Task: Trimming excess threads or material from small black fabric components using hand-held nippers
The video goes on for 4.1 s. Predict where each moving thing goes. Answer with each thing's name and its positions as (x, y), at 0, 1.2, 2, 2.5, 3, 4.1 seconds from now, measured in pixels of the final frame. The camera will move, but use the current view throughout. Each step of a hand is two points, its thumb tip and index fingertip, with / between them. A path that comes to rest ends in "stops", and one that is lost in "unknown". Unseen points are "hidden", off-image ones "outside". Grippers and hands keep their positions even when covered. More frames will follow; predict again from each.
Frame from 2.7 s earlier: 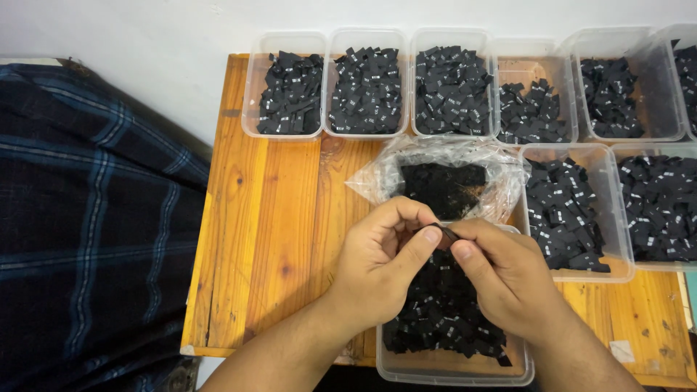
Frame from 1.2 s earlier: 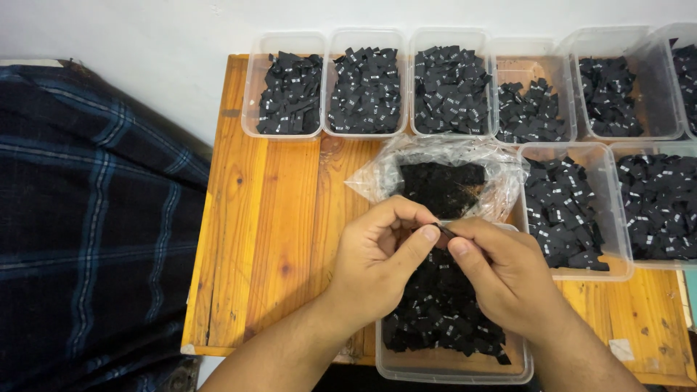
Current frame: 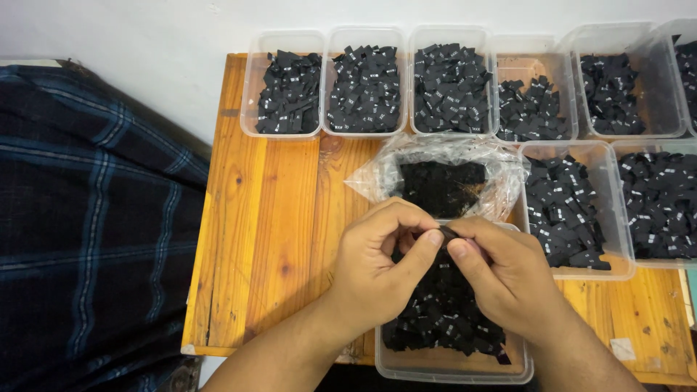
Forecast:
pink-handled thread nippers: (455, 236) (456, 223) (518, 233) (504, 240) (533, 234) (663, 130)
small black fabric label: (440, 228) (438, 221) (422, 208) (453, 240) (487, 223) hidden
left hand: (436, 230)/(436, 237) (434, 225)/(436, 224) (431, 226)/(405, 203) (457, 257)/(436, 225) (456, 250)/(442, 215) (415, 230)/(417, 224)
right hand: (455, 242)/(442, 239) (465, 230)/(448, 231) (477, 229)/(474, 220) (463, 246)/(463, 237) (499, 231)/(496, 223) (633, 128)/(619, 113)

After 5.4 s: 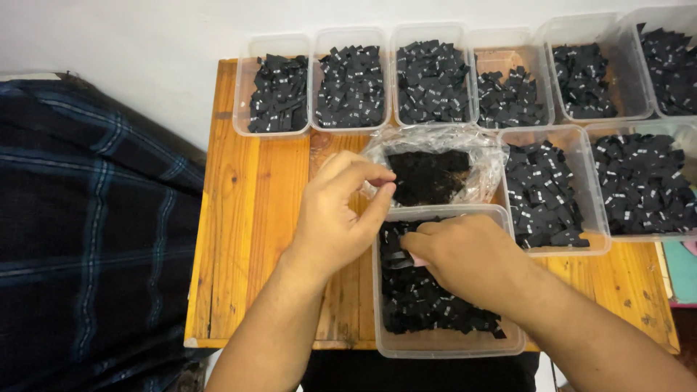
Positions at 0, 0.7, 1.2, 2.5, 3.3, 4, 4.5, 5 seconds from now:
pink-handled thread nippers: (413, 259) (474, 205) (479, 199) (464, 214) (458, 215) stops
small black fabric label: hidden (427, 218) (427, 206) (420, 201) stops
left hand: (391, 183)/(395, 178) (420, 220)/(420, 215) (427, 214)/(429, 193) (413, 204)/(419, 201) (415, 205)/(418, 209) stops
right hand: (427, 254)/(416, 250) (437, 223)/(436, 220) (438, 208)/(438, 213) (452, 216)/(440, 202) (446, 220)/(436, 204) stops

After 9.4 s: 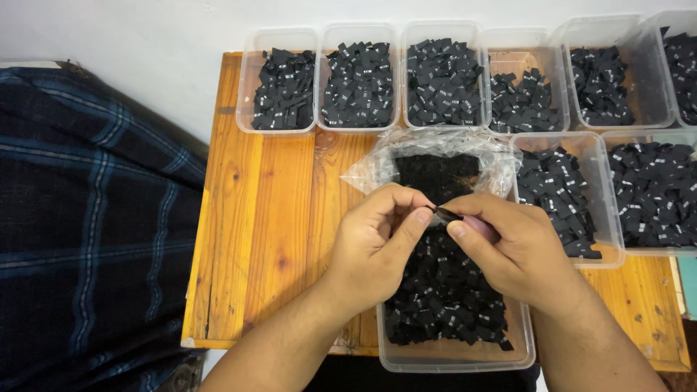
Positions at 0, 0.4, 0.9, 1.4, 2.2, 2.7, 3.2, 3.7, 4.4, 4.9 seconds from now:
pink-handled thread nippers: (468, 221) (469, 221) (473, 218) (476, 212) (490, 221) (489, 228) (458, 226) stops
small black fabric label: (430, 208) (431, 208) (433, 208) (418, 200) (436, 214) (428, 209) stops
left hand: (426, 211)/(431, 213) (427, 212)/(431, 214) (427, 212)/(433, 207) (424, 211)/(428, 189) (431, 222)/(427, 215) (423, 215)/(430, 205) (420, 212)/(425, 214) stops
right hand: (454, 226)/(445, 213) (454, 226)/(443, 213) (460, 221)/(449, 210) (464, 217)/(454, 194) (459, 219)/(457, 215) (469, 227)/(450, 213) (454, 234)/(443, 219) (448, 234)/(438, 221) stops

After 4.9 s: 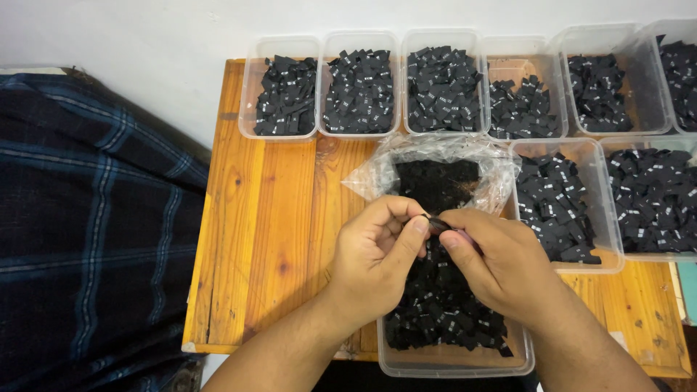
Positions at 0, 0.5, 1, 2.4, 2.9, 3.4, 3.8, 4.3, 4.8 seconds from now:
pink-handled thread nippers: (455, 231) (454, 226) (456, 229) (493, 228) (535, 217) (675, 215) outside (649, 191) (669, 189)
small black fabric label: (425, 216) (425, 216) (434, 223) (443, 226) (478, 211) (610, 195) (694, 205) hidden hidden
left hand: (423, 221)/(427, 224) (420, 218)/(425, 219) (429, 223)/(433, 224) (439, 234)/(446, 201) (411, 215)/(421, 211) (406, 218)/(416, 212) (398, 214)/(403, 195) (398, 206)/(405, 193) (397, 205)/(403, 191)
right hand: (448, 236)/(439, 225) (454, 228)/(441, 221) (451, 232)/(438, 223) (457, 229)/(457, 227) (487, 212)/(488, 213) (618, 204)/(616, 208) outside (626, 199)/(633, 201) (641, 193)/(636, 196)

